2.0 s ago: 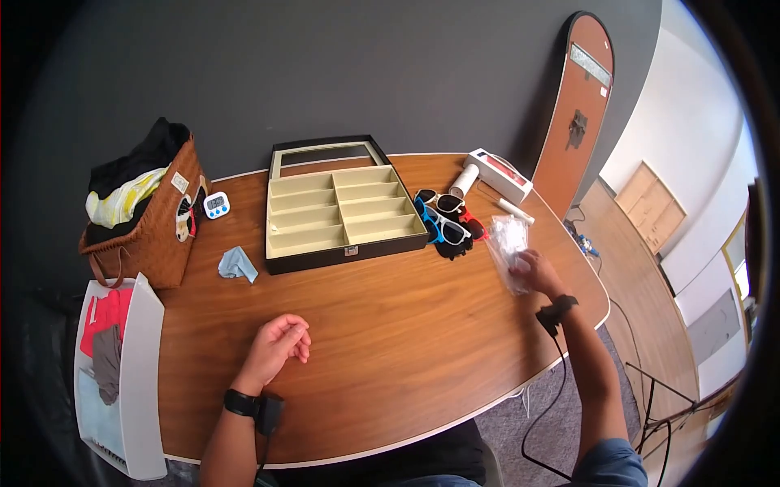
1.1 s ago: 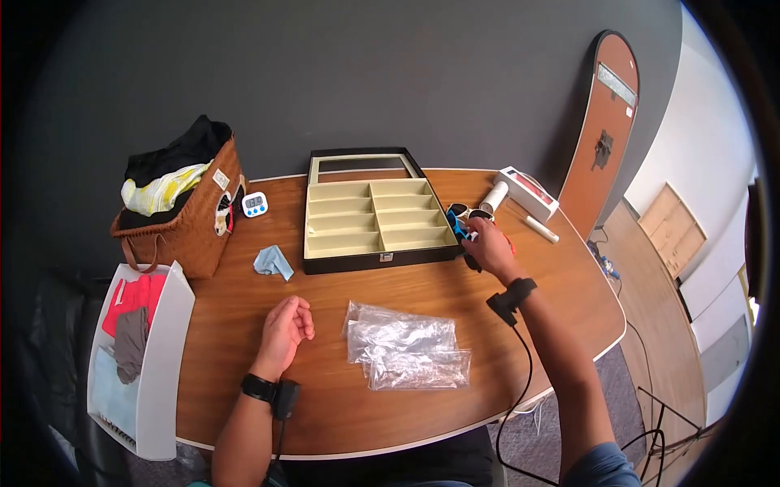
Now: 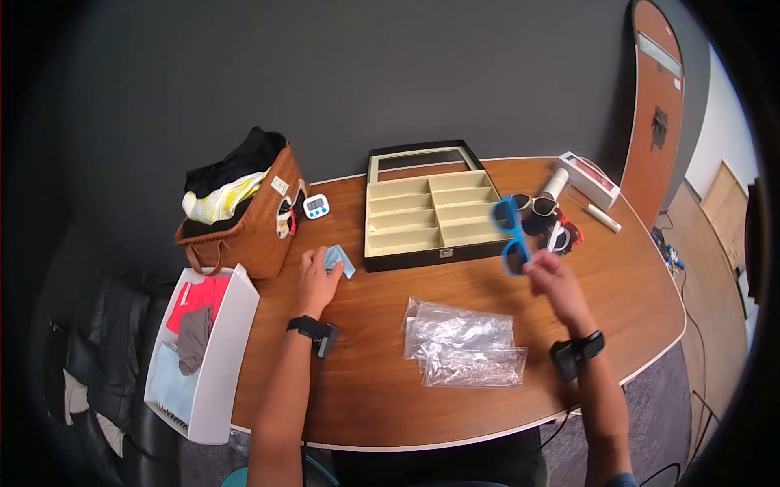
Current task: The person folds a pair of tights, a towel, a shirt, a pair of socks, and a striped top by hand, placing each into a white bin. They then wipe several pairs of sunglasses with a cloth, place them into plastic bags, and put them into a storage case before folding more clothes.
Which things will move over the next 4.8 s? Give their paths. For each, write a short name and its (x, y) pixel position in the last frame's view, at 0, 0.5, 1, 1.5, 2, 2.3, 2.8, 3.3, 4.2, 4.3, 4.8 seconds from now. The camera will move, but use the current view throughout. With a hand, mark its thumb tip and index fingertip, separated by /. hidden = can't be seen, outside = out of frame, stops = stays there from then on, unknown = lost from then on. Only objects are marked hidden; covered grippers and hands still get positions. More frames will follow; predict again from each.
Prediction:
blue sunglasses: (512, 236) (449, 297) (465, 285) (471, 309) (509, 298) (494, 317) (494, 328) (495, 315) (487, 324) (491, 318) (516, 295)
light blue cleaning cloth: (338, 261) (434, 292) (461, 304) (432, 295) (426, 295) (463, 319) (480, 316) (482, 348) (371, 299) stops
left hand: (335, 262)/(326, 253) (431, 302)/(426, 292) (451, 320)/(450, 308) (420, 298)/(428, 277) (414, 300)/(428, 280) (455, 317)/(460, 305) (469, 316)/(467, 304) (477, 352)/(484, 343) (474, 338)/(467, 343) (461, 326)/(457, 333) (488, 319)/(475, 328)
right hand: (528, 264)/(529, 268) (469, 323)/(465, 324) (485, 307)/(479, 313) (490, 314)/(482, 329) (490, 302)/(486, 312) (480, 313)/(473, 331) (470, 335)/(471, 357) (483, 308)/(470, 333) (483, 315)/(474, 342) (488, 311)/(477, 337) (506, 305)/(491, 317)

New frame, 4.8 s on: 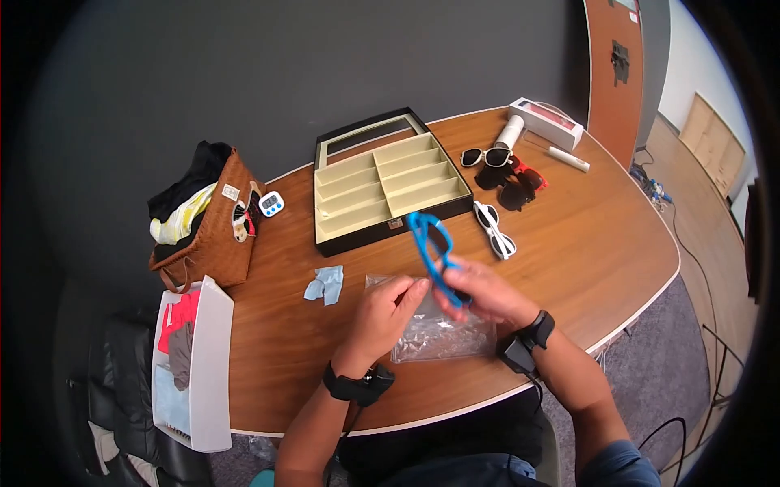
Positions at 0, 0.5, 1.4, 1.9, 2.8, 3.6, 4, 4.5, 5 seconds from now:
blue sunglasses: (440, 258) (466, 222) (408, 316) (414, 320) (410, 335) (369, 330) (369, 328) (341, 203) (338, 231)
clear plastic bag: hidden (411, 346) (338, 355) (339, 356) (338, 337) (373, 327) (360, 325) (341, 205) (338, 227)
left hand: (429, 287)/(421, 298) (481, 356)/(454, 350) (381, 348)/(371, 353) (389, 352)/(375, 360) (377, 343)/(371, 347) (351, 329)/(354, 339) (434, 354)/(423, 352) (330, 302)/(327, 292) (325, 302)/(325, 294)
right hand: (447, 269)/(436, 284) (456, 264)/(452, 238) (430, 341)/(423, 310) (439, 338)/(432, 315) (443, 343)/(423, 321) (409, 334)/(397, 301) (412, 319)/(404, 314) (359, 211)/(357, 198) (357, 219)/(358, 213)

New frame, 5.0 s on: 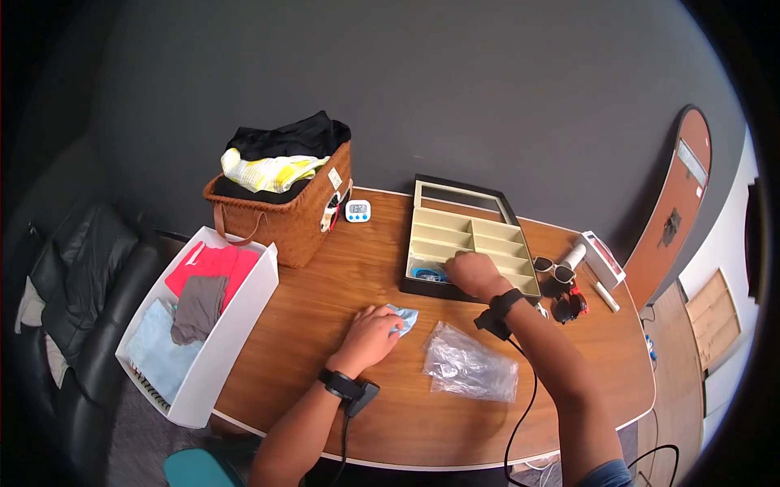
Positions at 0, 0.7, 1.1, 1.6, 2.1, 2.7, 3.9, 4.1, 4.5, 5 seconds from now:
white sunglasses: hidden (553, 317) (492, 356) (509, 346) (498, 362) (479, 381) (491, 378) (503, 361) (513, 348) (492, 363)
light blue cleaning cloth: (403, 319) (395, 317) (475, 315) (482, 327) (447, 332) (469, 345) (476, 351) (483, 369) (430, 313) (397, 308)
left hand: (396, 333)/(399, 326) (392, 328)/(394, 316) (478, 333)/(481, 322) (483, 340)/(488, 331) (470, 348)/(474, 324) (474, 346)/(476, 335) (487, 360)/(491, 351) (493, 381)/(501, 376) (440, 328)/(440, 322) (479, 362)/(472, 367)
right hand: (453, 274)/(452, 269) (552, 337)/(555, 334) (503, 353)/(488, 351) (520, 348)/(503, 342) (510, 346)/(484, 355) (494, 379)/(490, 371) (494, 369)/(481, 402) (508, 352)/(481, 383) (521, 342)/(503, 368) (503, 358)/(478, 378)

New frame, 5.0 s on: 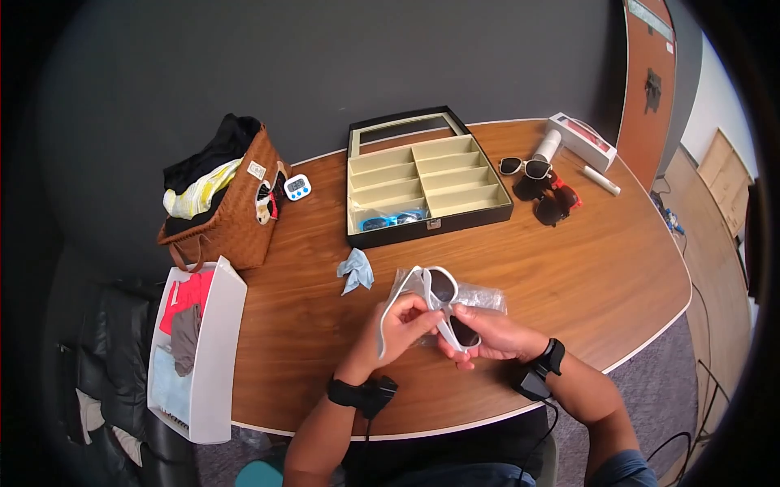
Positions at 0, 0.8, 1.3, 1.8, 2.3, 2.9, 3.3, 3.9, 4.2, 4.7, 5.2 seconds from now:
white sunglasses: (448, 308) (511, 240) (477, 274) (474, 301) (467, 308) (455, 302) (472, 231) (450, 206) (456, 206) stops
clear plastic bag: hidden hidden (399, 299) (398, 294) (418, 301) (451, 302) (468, 229) (447, 205) (457, 203) stops
left hand: (432, 311)/(428, 317) (462, 331)/(453, 319) (448, 317)/(425, 316) (429, 309)/(419, 314) (442, 312)/(434, 313) (458, 322)/(452, 325) (422, 308)/(422, 311) (399, 297)/(401, 302) (397, 297)/(399, 302) (347, 276)/(342, 263) (345, 283)/(340, 278)
right hand: (460, 299)/(438, 329) (500, 276)/(491, 260) (477, 310)/(483, 280) (492, 323)/(490, 297) (476, 326)/(467, 286) (482, 290)/(451, 291) (500, 237)/(496, 226) (473, 197)/(471, 191) (486, 178)/(482, 169) (528, 178)/(536, 171) (524, 181)/(533, 181)

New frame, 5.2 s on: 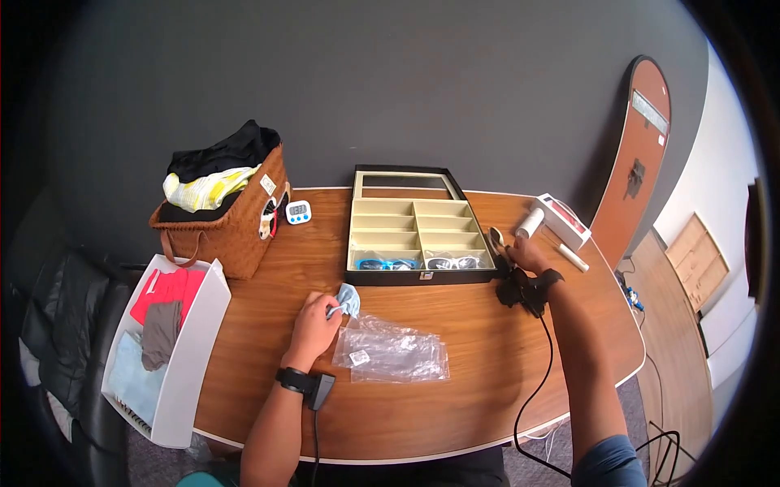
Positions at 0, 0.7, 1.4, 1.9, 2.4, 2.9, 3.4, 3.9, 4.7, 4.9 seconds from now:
cream-framed sunglasses: (500, 242) (431, 315) (435, 319) (411, 345) (422, 332) (455, 311) (438, 314) (426, 328) (417, 343) (415, 345)
light blue cleaning cloth: (347, 301) (373, 311) (432, 378) (407, 325) (423, 329) (413, 336) (418, 359) (399, 329) (381, 310) (393, 322)
left hand: (338, 313)/(335, 307) (362, 310)/(359, 307) (411, 372)/(421, 360) (401, 335)/(397, 327) (414, 360)/(425, 350) (397, 347)/(400, 343) (405, 354)/(411, 349) (410, 346)/(408, 339) (396, 340)/(397, 330) (404, 345)/(405, 335)
right hand: (508, 250)/(515, 251) (448, 332)/(440, 324) (430, 339)/(419, 331) (406, 376)/(393, 365) (433, 337)/(409, 356) (465, 314)/(441, 325) (438, 339)/(432, 335) (417, 359)/(413, 343) (426, 369)/(427, 336) (421, 372)/(421, 336)

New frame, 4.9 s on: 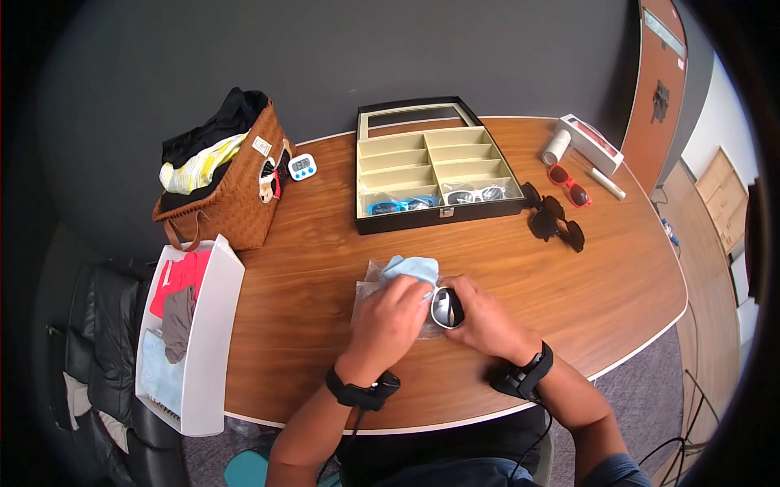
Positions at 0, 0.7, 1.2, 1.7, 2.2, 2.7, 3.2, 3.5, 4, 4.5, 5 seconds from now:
cream-framed sunglasses: (435, 297) (426, 296) (431, 290) (498, 261) (511, 293) (507, 305) (505, 311) (505, 309) (498, 310) (472, 301) (427, 273)
light blue cleaning cloth: (412, 270) (358, 261) (411, 271) (331, 278) stops
clear plastic bag: hidden hidden hidden hidden (405, 307) (408, 303) (405, 301) (405, 302) (409, 303) (440, 301) (428, 272)
left hand: (422, 298)/(423, 287) (354, 264)/(354, 256) (419, 300)/(421, 288) (415, 292)/(411, 282) (473, 317)/(447, 312) (455, 310)/(442, 316) (453, 306)/(441, 312) (453, 308)/(445, 311) (462, 312)/(451, 315) (457, 297)/(451, 304) (417, 274)/(411, 293)
right hand: (448, 327)/(443, 285) (445, 327)/(441, 287) (448, 324)/(447, 289) (517, 296)/(519, 259) (536, 320)/(529, 287) (536, 328)/(523, 298) (537, 333)/(520, 301) (536, 331)/(521, 298) (522, 332)/(509, 299) (487, 325)/(489, 272) (492, 306)/(486, 278)

